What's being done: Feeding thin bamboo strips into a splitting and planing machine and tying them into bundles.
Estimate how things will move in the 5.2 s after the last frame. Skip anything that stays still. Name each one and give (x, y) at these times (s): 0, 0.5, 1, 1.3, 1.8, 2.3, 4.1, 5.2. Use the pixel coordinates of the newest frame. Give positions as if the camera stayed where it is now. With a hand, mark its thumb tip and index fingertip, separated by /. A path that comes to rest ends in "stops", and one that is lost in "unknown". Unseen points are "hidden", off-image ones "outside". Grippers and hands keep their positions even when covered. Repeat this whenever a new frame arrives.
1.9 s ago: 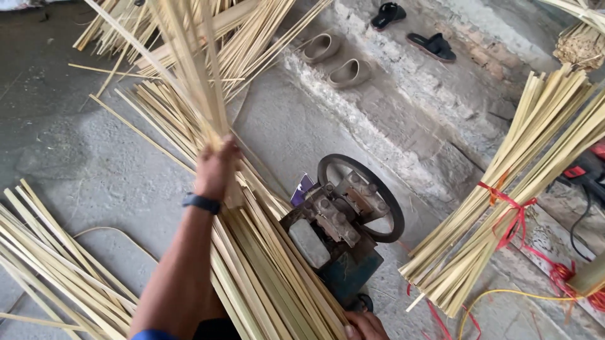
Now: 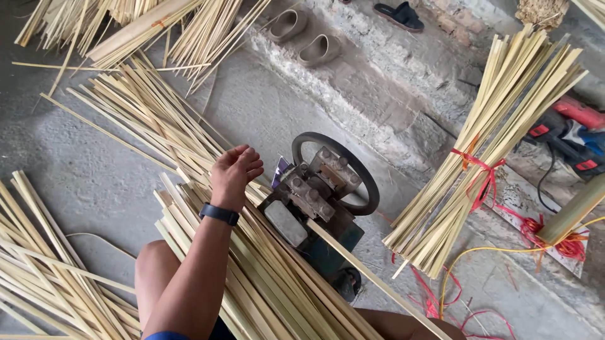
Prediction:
thin bamboo strip: hidden hidden hidden (336, 228) (227, 115) (185, 88) hidden hidden
thin bamboo strip: hidden hidden hidden hidden hidden hidden (394, 289) (215, 100)
left hand: (250, 148)/(250, 146) (256, 144)/(256, 142) (254, 146)/(254, 139) (251, 141)/(259, 137) (255, 138)/(261, 132) (229, 137)/(235, 132) (232, 135)/(243, 141) (256, 135)/(254, 137)

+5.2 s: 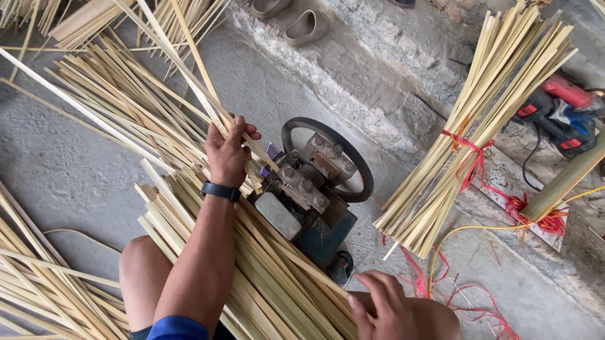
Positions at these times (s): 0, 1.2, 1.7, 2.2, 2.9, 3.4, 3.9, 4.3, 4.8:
bunch of planed bamboo strips: (189, 80) (165, 88) (154, 95) (196, 80) (194, 68) (178, 75) (183, 90) (213, 87) (210, 86)
thin bamboo strip: hidden hidden hidden hidden (217, 113) (169, 84) hidden hidden hidden
thin bamboo strip: hidden hidden hidden hidden hidden hidden (385, 269) (327, 215) (216, 107)
left hand: (240, 119)/(239, 121) (212, 111)/(215, 121) (194, 116)/(201, 123) (235, 123)/(235, 124) (237, 120)/(242, 127) (224, 119)/(230, 123) (228, 121)/(226, 127) (243, 121)/(247, 123) (243, 121)/(245, 121)
right hand: (354, 296)/(360, 277) (369, 307)/(374, 303) unknown

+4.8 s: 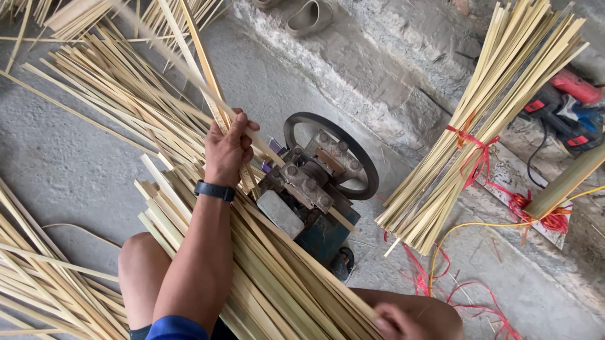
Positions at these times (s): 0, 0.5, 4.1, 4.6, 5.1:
bunch of planed bamboo strips: (206, 76) (170, 85) (169, 67) (152, 72) (172, 78)
thin bamboo strip: (331, 281) (389, 268) hidden hidden hidden
left hand: (241, 112)/(244, 112) (205, 109)/(221, 113) (227, 111)/(225, 111) (211, 107)/(212, 113) (228, 112)/(219, 111)
right hand: (382, 318)/(379, 311) (443, 317)/(447, 306) unknown

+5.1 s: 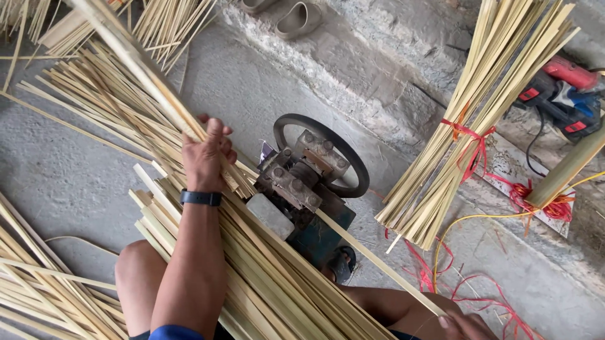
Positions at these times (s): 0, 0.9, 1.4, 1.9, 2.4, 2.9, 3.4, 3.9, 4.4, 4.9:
bunch of planed bamboo strips: (156, 87) (185, 83) (161, 69) (145, 77) (200, 88) (200, 84) (160, 80) (187, 85) (198, 84) (151, 89)
thin bamboo strip: (388, 269) (218, 111) (166, 76) hidden hidden hidden hidden hidden hidden hidden
thin bamboo strip: hidden (306, 264) (365, 269) (408, 273) (330, 215) (229, 124) hidden hidden hidden hidden
thin bamboo strip: hidden hidden hidden hidden hidden (351, 277) (380, 256) (306, 194) (186, 87) hidden
thin bamboo strip: hidden hidden hidden hidden hidden hidden hidden hidden (377, 285) (394, 264)
left hand: (214, 118)/(207, 118) (218, 107)/(206, 104) (190, 91)/(191, 93) (179, 90)/(180, 104) (238, 116)/(240, 124) (235, 117)/(234, 122) (191, 93)/(201, 105) (230, 110)/(225, 108) (237, 120)/(235, 120) (197, 108)/(202, 121)
right hand: (445, 320)/(447, 308) (381, 316)/(382, 302) unknown

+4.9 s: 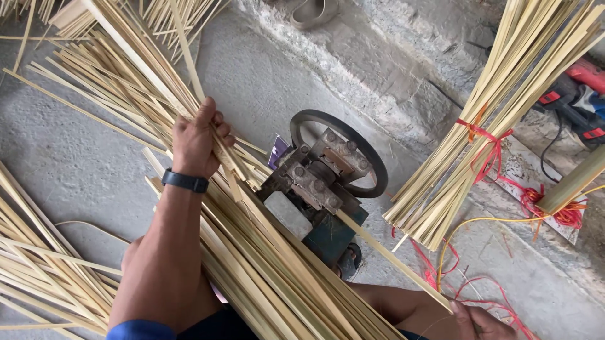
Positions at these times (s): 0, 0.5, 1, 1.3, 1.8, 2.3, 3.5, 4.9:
bunch of planed bamboo strips: (165, 80) (222, 73) (225, 73) (222, 73) (184, 72) (212, 67) (165, 73) (209, 72)
thin bamboo strip: (402, 267) (331, 207) (232, 105) (188, 70) hidden hidden hidden hidden
thin bamboo strip: hidden hidden hidden (325, 273) (419, 272) (367, 238) hidden hidden
thin bamboo strip: hidden hidden hidden hidden hidden hidden (395, 266) (256, 136)
left hand: (211, 101)/(216, 115) (260, 122)/(252, 123) (259, 122)/(255, 119) (255, 120)/(254, 119) (229, 109)/(231, 117) (256, 121)/(246, 118) (211, 99)/(211, 109) (248, 123)/(251, 121)
right hand: (458, 304)/(457, 299) (341, 308)/(343, 291) (331, 312)/(336, 305) (374, 324)/(378, 308) (461, 315)/(466, 312) (388, 288)/(392, 276) (460, 313)/(467, 310) (345, 292)/(347, 282)

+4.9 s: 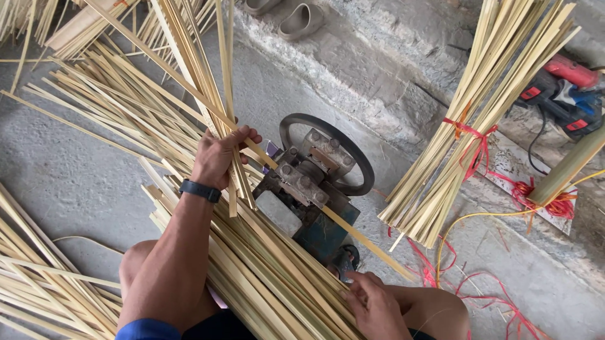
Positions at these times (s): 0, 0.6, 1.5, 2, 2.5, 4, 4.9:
bunch of planed bamboo strips: (203, 85) (203, 84) (208, 85) (206, 79) (185, 84) (195, 81) (202, 84)
thin bamboo strip: (251, 144) (179, 92) hidden hidden hidden hidden hidden
thin bamboo strip: hidden (326, 270) (345, 221) (226, 116) (126, 61) hidden hidden
thin bamboo strip: hidden hidden hidden hidden (418, 287) (171, 91) hidden
thin bamboo strip: hidden hidden hidden hidden hidden (384, 282) (279, 175)
left hand: (241, 131)/(245, 129) (240, 126)/(241, 129) (250, 133)/(239, 126) (245, 132)/(247, 129) (225, 121)/(226, 126) (234, 125)/(235, 128) (246, 133)/(239, 131)
right hand: (344, 294)/(346, 283) (379, 304)/(376, 300) (363, 285)/(363, 272) (354, 303)/(353, 298) (460, 327)/(458, 321) (438, 318)/(438, 307) (334, 283)/(334, 276)

